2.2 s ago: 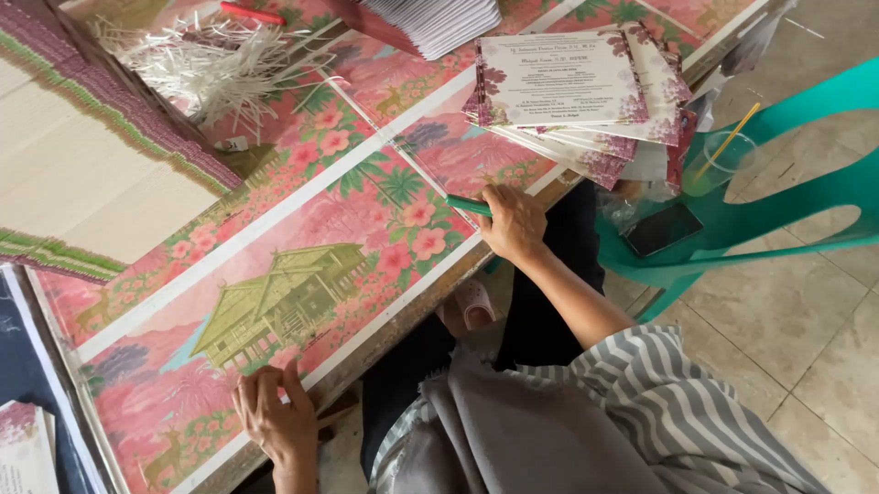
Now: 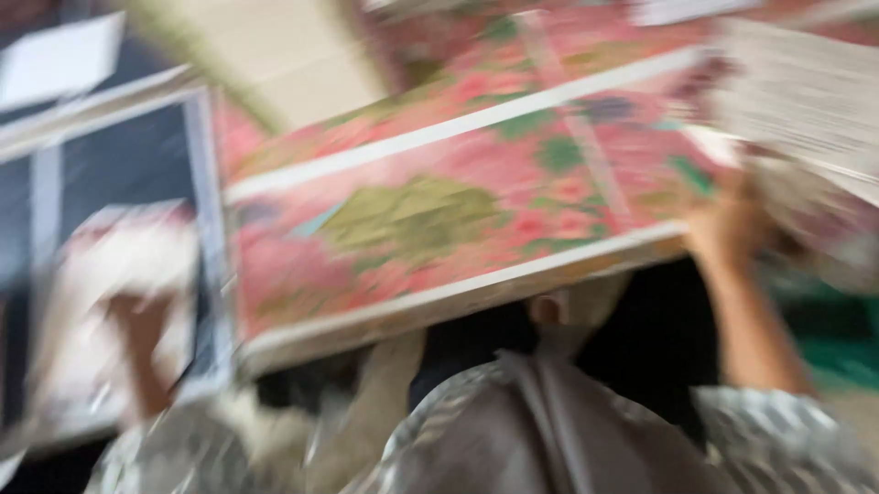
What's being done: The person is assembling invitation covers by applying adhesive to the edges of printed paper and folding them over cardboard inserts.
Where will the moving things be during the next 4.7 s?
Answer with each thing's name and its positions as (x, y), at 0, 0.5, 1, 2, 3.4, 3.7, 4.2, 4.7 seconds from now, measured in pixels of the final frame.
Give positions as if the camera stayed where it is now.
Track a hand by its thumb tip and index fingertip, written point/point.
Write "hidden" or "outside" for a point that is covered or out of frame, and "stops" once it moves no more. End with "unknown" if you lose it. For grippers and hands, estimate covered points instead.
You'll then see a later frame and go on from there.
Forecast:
green marker pen: (698, 178) hidden hidden (670, 298) (660, 189) (658, 186) (832, 154) outside
floral invitation cover with cardboard insert: hidden hidden (245, 232) (551, 267) (497, 225) (489, 203) (494, 216) (493, 212)
floral invitation cover with cardboard insert: (121, 309) (121, 289) (245, 218) (309, 159) hidden hidden (251, 222) (251, 222)
finished floral invitation card: (803, 99) (803, 99) (803, 99) (803, 99) (803, 99) (803, 99) (803, 99) (789, 111)
left hand: (173, 295)/(138, 286) (195, 285)/(187, 288) (263, 210)/(255, 206) (211, 147)/(206, 145) (497, 171)/(502, 144) (492, 150)/(501, 125) (492, 164)/(491, 138) (490, 163)/(491, 143)

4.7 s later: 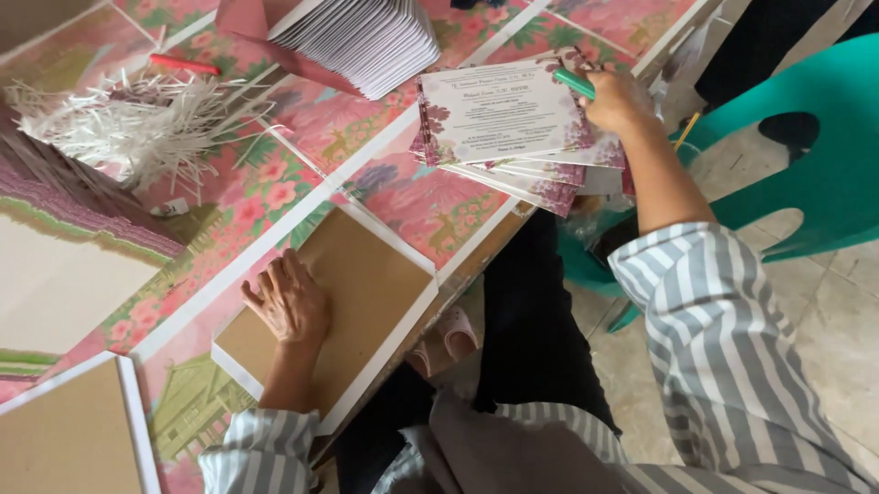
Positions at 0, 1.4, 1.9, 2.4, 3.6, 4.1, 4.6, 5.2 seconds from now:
green marker pen: (582, 88) (332, 242) (329, 239) (324, 243) (436, 218) stops
floral invitation cover with cardboard insert: (330, 310) (333, 326) (333, 333) (329, 330) (333, 325) (335, 327) (367, 377) (367, 377)
finished floral invitation card: (503, 110) (502, 117) (502, 117) (502, 117) (502, 117) (530, 123) (867, 486) (864, 462)
left hand: (299, 271)/(289, 253) (321, 277)/(296, 271) (300, 310)/(267, 294) (336, 366)/(309, 351) (343, 376)/(317, 360) (339, 368)/(317, 354) outside outside
right hand: (586, 104)/(583, 93) (331, 240)/(307, 232) (315, 246)/(316, 240) (304, 253)/(280, 237) (466, 164)/(477, 156) (504, 136)/(506, 121) outside outside

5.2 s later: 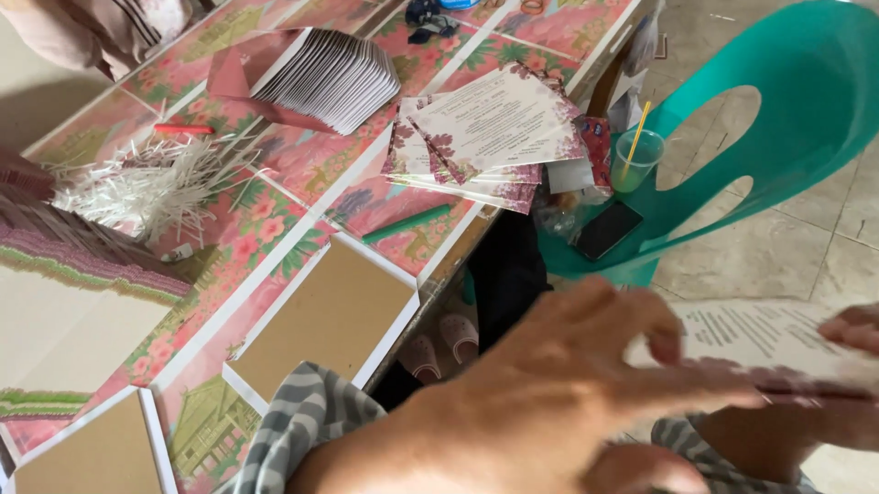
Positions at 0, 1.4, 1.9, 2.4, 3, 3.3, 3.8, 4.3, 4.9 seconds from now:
green marker pen: (407, 224) (407, 224) (407, 224) (407, 224) (422, 220) (417, 224) (379, 248) (373, 242) (359, 344)
floral invitation cover with cardboard insert: (323, 322) (325, 287) (330, 284) (302, 337) (308, 320) (305, 326) stops
finished floral invitation card: (755, 350) hidden hidden hidden (456, 117) stops
left hand: (686, 473)/(747, 384) (274, 269)/(272, 260) (297, 257)/(318, 253) (285, 299)/(292, 288) (402, 331)/(347, 307) (378, 317)/(325, 303) (360, 325)/(310, 295) (361, 322)/(319, 294) (357, 376)/(316, 329)

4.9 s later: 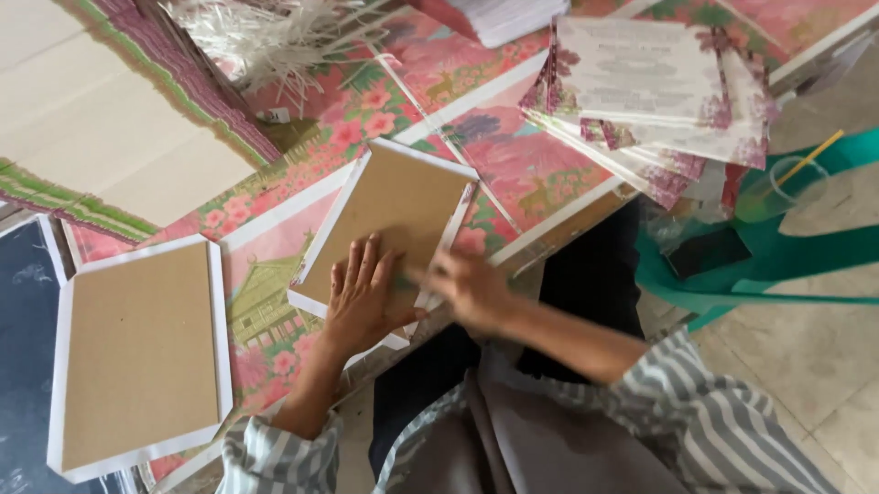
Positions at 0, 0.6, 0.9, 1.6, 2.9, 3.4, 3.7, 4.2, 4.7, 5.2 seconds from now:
green marker pen: (439, 285) (486, 202) (487, 201) (527, 176) (524, 326) (554, 209) (626, 184) (442, 235) (504, 168) (723, 145)
floral invitation cover with cardboard insert: (385, 244) (392, 240) (391, 253) (357, 216) (484, 260) (368, 248) (352, 212) (449, 278) (460, 279) (604, 129)
left hand: (431, 318)/(399, 254) (377, 276)/(382, 252) (368, 269)/(337, 217) (341, 294)/(328, 306) (441, 291)/(424, 276) (340, 288)/(349, 304) (350, 285)/(337, 304) (454, 320)/(452, 298) (434, 331)/(447, 302) (173, 315)/(124, 310)
right hand: (437, 271)/(428, 270) (469, 210)/(457, 196) (474, 203)/(460, 184) (523, 174)/(512, 156) (511, 327)/(517, 314) (530, 223)/(533, 224) (611, 162)/(597, 174) (461, 257)/(447, 244) (498, 169)/(489, 165) (672, 152)/(674, 143)

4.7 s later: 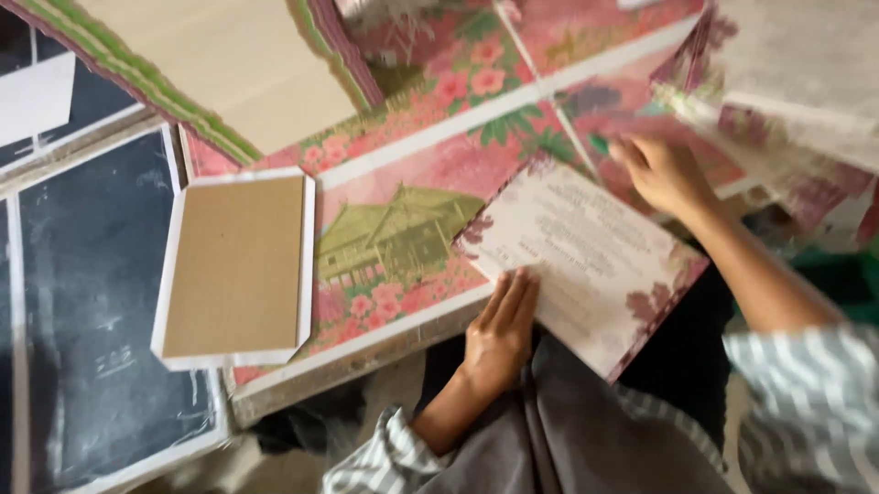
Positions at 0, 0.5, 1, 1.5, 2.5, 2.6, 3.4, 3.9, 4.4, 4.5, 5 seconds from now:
green marker pen: (618, 152) outside (735, 236) (671, 291) (548, 151) (510, 186) (487, 189) (430, 222) (661, 139) (668, 146) (662, 153)
floral invitation cover with cardboard insert: (580, 263) (758, 127) (768, 75) stops
floral invitation cover with cardboard insert: (235, 268) (235, 268) (306, 255) (535, 275) (508, 258) (512, 255) (511, 258) (510, 255) (513, 257) (496, 227) (483, 187)
left hand: (515, 309)/(534, 283) (266, 244)/(224, 230) (310, 252)/(268, 230) (533, 253)/(525, 180) (503, 207)/(487, 186) (505, 206)/(486, 191) (474, 241)/(456, 214) (491, 316)/(470, 299) (486, 248)/(460, 182) (466, 213)/(442, 161) (449, 171)/(450, 138)
right hand: (612, 152)/(599, 146) (834, 163)/(836, 153) (712, 206)/(697, 206) (629, 294)/(625, 283) (545, 166)/(531, 140) (523, 188)/(506, 162) (491, 198)/(478, 174) (433, 226)/(409, 205) (653, 142)/(653, 117) (656, 141)/(657, 118) (661, 150)/(653, 126)

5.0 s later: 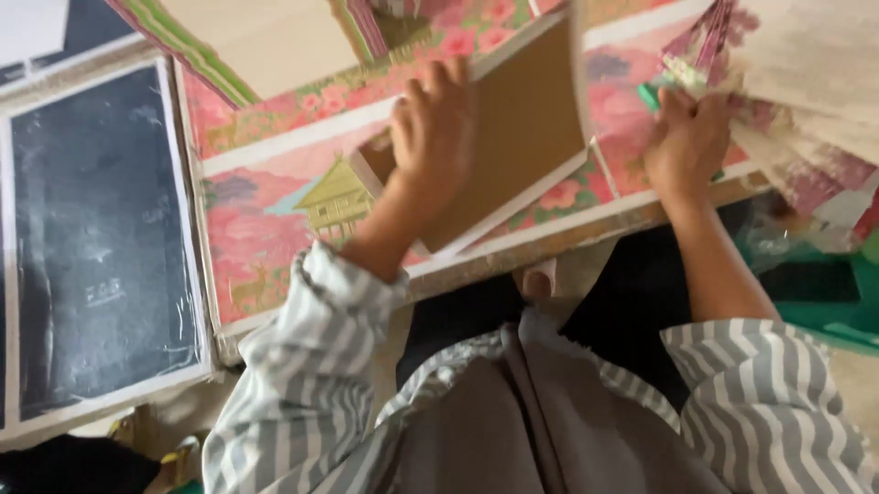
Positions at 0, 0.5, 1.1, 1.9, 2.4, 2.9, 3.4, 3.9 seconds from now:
green marker pen: (670, 121) (551, 195) (559, 153) (654, 124) (683, 113) (555, 106) (646, 226) (730, 143)
floral invitation cover with cardboard insert: (481, 134) (464, 151) (458, 142) (465, 112) (578, 224) (563, 221) (583, 176) (432, 116)
left hand: (448, 117)/(452, 82) (501, 209)/(473, 175) (435, 249)/(432, 197) (446, 153)/(445, 157) (528, 235)/(529, 220) (522, 254)/(539, 227) (518, 180)/(434, 125) (407, 142)/(396, 160)
right hand: (669, 118)/(664, 92) (558, 188)/(541, 174) (560, 172)/(543, 145) (652, 132)/(643, 102) (682, 121)/(677, 97) (564, 108)/(542, 87) (613, 218)/(623, 210) (711, 112)/(698, 118)

